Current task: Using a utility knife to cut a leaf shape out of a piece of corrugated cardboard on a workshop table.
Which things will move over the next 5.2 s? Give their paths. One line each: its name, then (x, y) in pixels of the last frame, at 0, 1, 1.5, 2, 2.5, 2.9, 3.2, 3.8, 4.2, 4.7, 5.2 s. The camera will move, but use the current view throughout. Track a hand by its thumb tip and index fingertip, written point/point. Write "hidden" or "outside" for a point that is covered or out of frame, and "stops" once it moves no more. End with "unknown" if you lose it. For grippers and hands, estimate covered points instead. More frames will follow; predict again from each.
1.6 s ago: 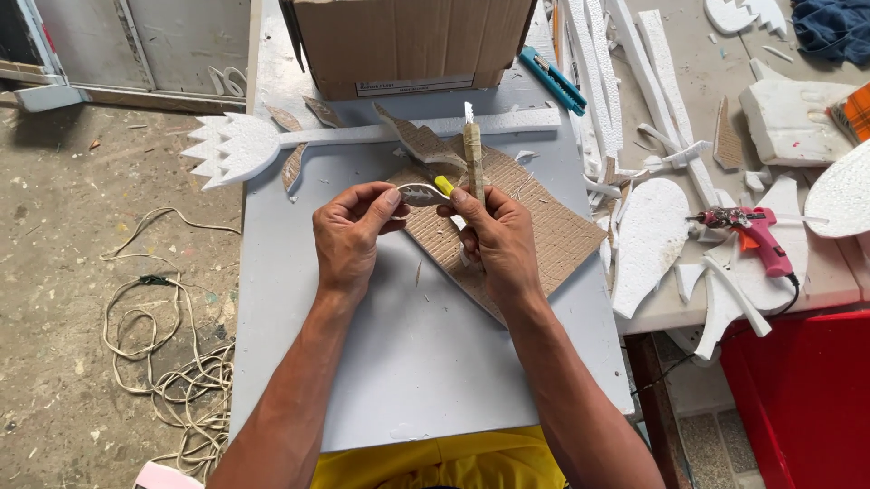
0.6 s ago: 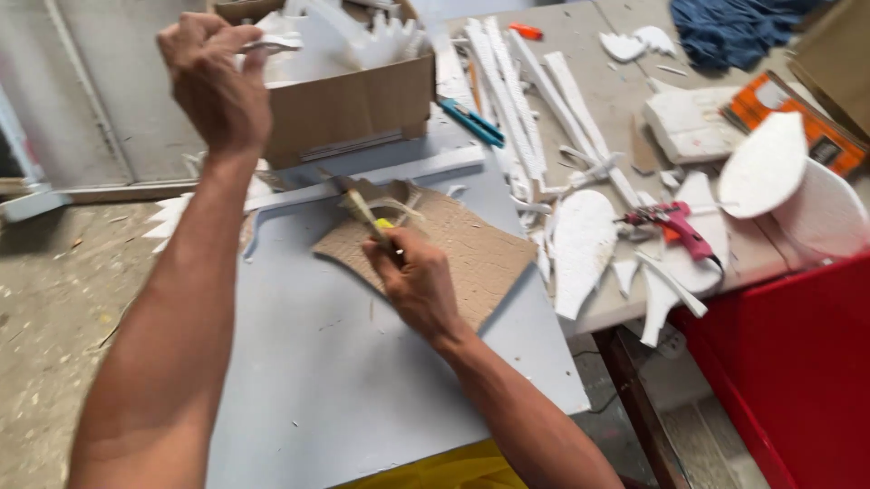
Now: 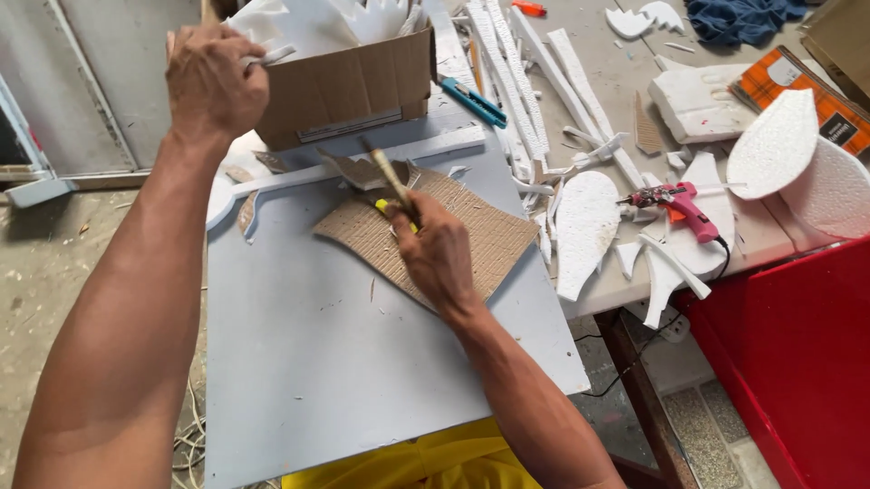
wooden stick tool: (393, 181) (431, 166) (455, 193) stops
yellow utility knife: (386, 208) (386, 208) (371, 225) (380, 230) (431, 174) (384, 194) (389, 190) (378, 203) (388, 202) (385, 204) (389, 198)
foam-backed corrugated cardboard piece: (359, 171) (359, 171) (326, 210) (317, 213) (332, 214) (336, 216) (336, 220) stops
left hand: (245, 69)/(260, 52) (343, 215)/(348, 213) (311, 202)/(316, 200) (295, 201)/(300, 206) (323, 211)/(323, 203) (332, 214)/(332, 205) (326, 213)/(327, 205) (325, 215)/(327, 208) (324, 216)/(327, 209) (323, 216)/(326, 208) (320, 213)/(315, 200)
right hand: (393, 213)/(396, 213) (409, 196)/(415, 194) (358, 227)/(364, 218) (395, 249)/(386, 225) (432, 193)/(439, 193) (383, 219)/(394, 215) (401, 210)/(395, 199) (393, 215)/(388, 218) (389, 216)/(390, 199) (387, 213)/(386, 207) (387, 217)/(386, 199)

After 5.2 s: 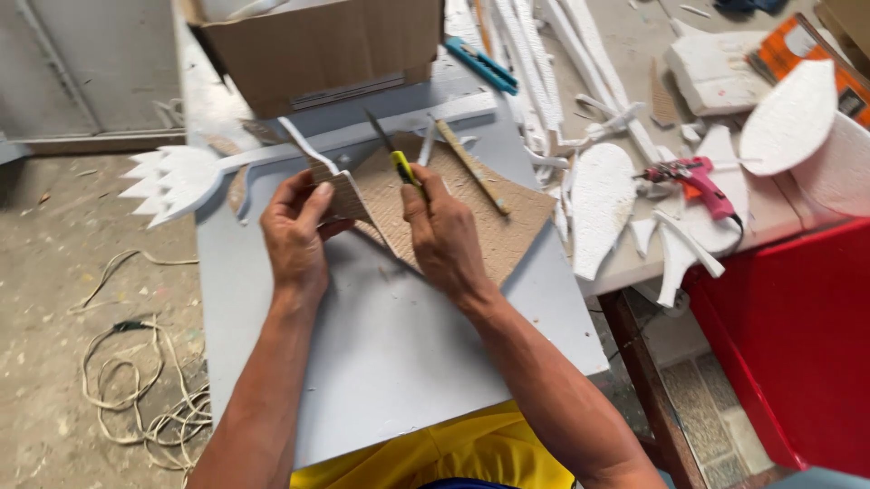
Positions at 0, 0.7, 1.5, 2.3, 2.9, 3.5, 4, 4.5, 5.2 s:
yellow utility knife: (405, 168) (373, 188) (359, 191) (341, 189) (357, 194) (360, 197) (353, 205) (359, 222) (356, 222)
foam-backed corrugated cardboard piece: (343, 196) (336, 194) (340, 196) (336, 198) (344, 195) (340, 195) (338, 195) (331, 192) (325, 188)
left hand: (326, 184)/(319, 169) (329, 180)/(324, 171) (337, 185)/(330, 177) (327, 180)/(326, 177) (342, 186)/(333, 176) (344, 184)/(335, 179) (340, 184)/(330, 181) (332, 182)/(323, 180) (333, 181)/(326, 180)
right hand: (405, 190)/(402, 169) (383, 208)/(371, 181) (377, 208)/(365, 189) (377, 203)/(360, 190) (380, 211)/(366, 193) (382, 215)/(370, 195) (368, 229)/(363, 210) (368, 247)/(371, 238) (368, 241)/(371, 242)

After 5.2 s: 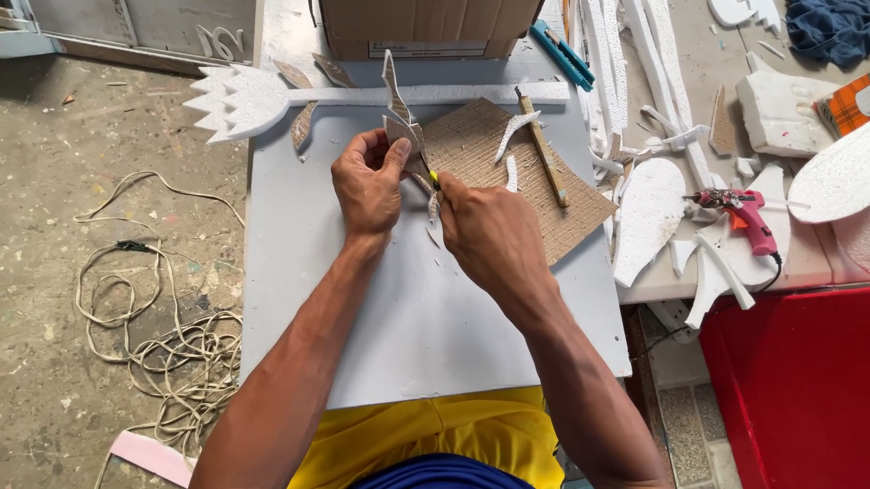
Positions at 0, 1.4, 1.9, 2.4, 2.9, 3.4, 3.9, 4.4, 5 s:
yellow utility knife: (435, 178) (461, 134) (438, 146) (434, 132) (460, 119) (454, 144) (435, 144) (428, 145) (439, 156)
foam-backed corrugated cardboard piece: (401, 140) (371, 124) (379, 121) (393, 127) (429, 128) (409, 128) stops
left hand: (412, 135)/(402, 133) (372, 116)/(362, 110) (379, 121)/(365, 117) (393, 126)/(382, 118) (424, 139)/(415, 122) (407, 134)/(399, 121) (407, 131)/(401, 121) (401, 134)/(399, 125) (406, 137)/(405, 129)
right hand: (445, 199)/(442, 202) (464, 158)/(466, 146) (445, 173)/(445, 136) (436, 160)/(438, 125) (459, 137)/(449, 127) (461, 163)/(457, 132) (444, 170)/(440, 140) (439, 168)/(431, 142) (453, 177)/(445, 154)

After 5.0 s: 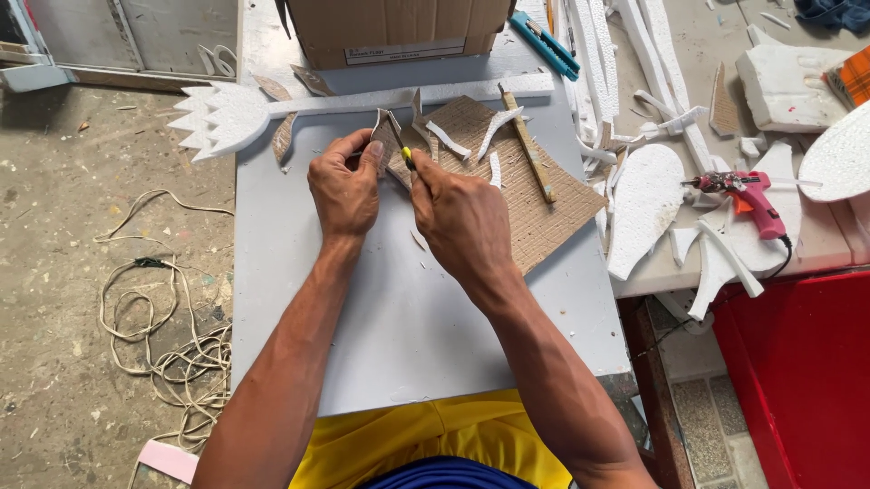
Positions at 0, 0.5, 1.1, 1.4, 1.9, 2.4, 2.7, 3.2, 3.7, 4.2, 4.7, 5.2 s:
yellow utility knife: (408, 158) (408, 162) (401, 154) (401, 159) (404, 158) (400, 166) (400, 171) (395, 169) (397, 181) (405, 177) (416, 215) (416, 215)
foam-backed corrugated cardboard piece: (383, 136) (385, 138) (382, 134) (380, 133) (380, 128) (370, 127) (369, 127) (367, 124) (362, 122) (363, 130) (400, 138) (382, 140)
left hand: (378, 141)/(378, 133) (378, 141)/(378, 132) (377, 137)/(375, 130) (376, 137)/(374, 130) (382, 137)/(373, 128) (383, 140)/(368, 129) (380, 136)/(368, 126) (377, 132)/(364, 121) (373, 133)/(360, 122) (351, 134)/(351, 115) (402, 147)/(389, 127) (382, 138)/(378, 124)
right hand: (423, 178)/(415, 155) (420, 179)/(412, 158) (415, 174)/(407, 154) (415, 183)/(407, 162) (419, 178)/(411, 159) (416, 186)/(408, 167) (412, 191)/(404, 173) (404, 191)/(397, 169) (407, 206)/(403, 190) (418, 182)/(420, 171) (421, 163)/(421, 146) (507, 149)/(501, 147)

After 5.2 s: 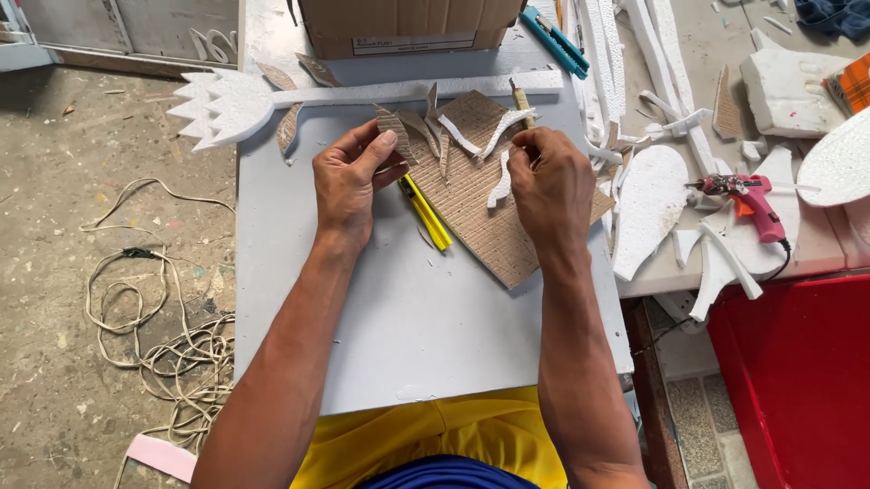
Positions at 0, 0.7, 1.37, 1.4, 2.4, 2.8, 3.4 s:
wooden stick tool: (526, 114) (526, 114) (527, 122) (530, 122) (430, 148) (429, 148) (419, 156)
yellow utility knife: (426, 212) (412, 190) (421, 215) stops
foam-backed corrugated cardboard piece: (393, 134) (362, 123) (382, 133) (381, 133) (391, 133) (389, 136) (373, 128)
left hand: (394, 132)/(389, 119) (358, 123)/(356, 111) (384, 131)/(375, 119) (382, 130)/(375, 118) (392, 132)/(385, 125) (389, 132)/(381, 123) (369, 131)/(362, 117)
right hand: (519, 148)/(513, 145) (415, 207)/(427, 197) (528, 138)/(532, 136) (531, 137)/(532, 138) (438, 162)/(432, 139) (433, 161)/(427, 141) (426, 174)/(427, 151)

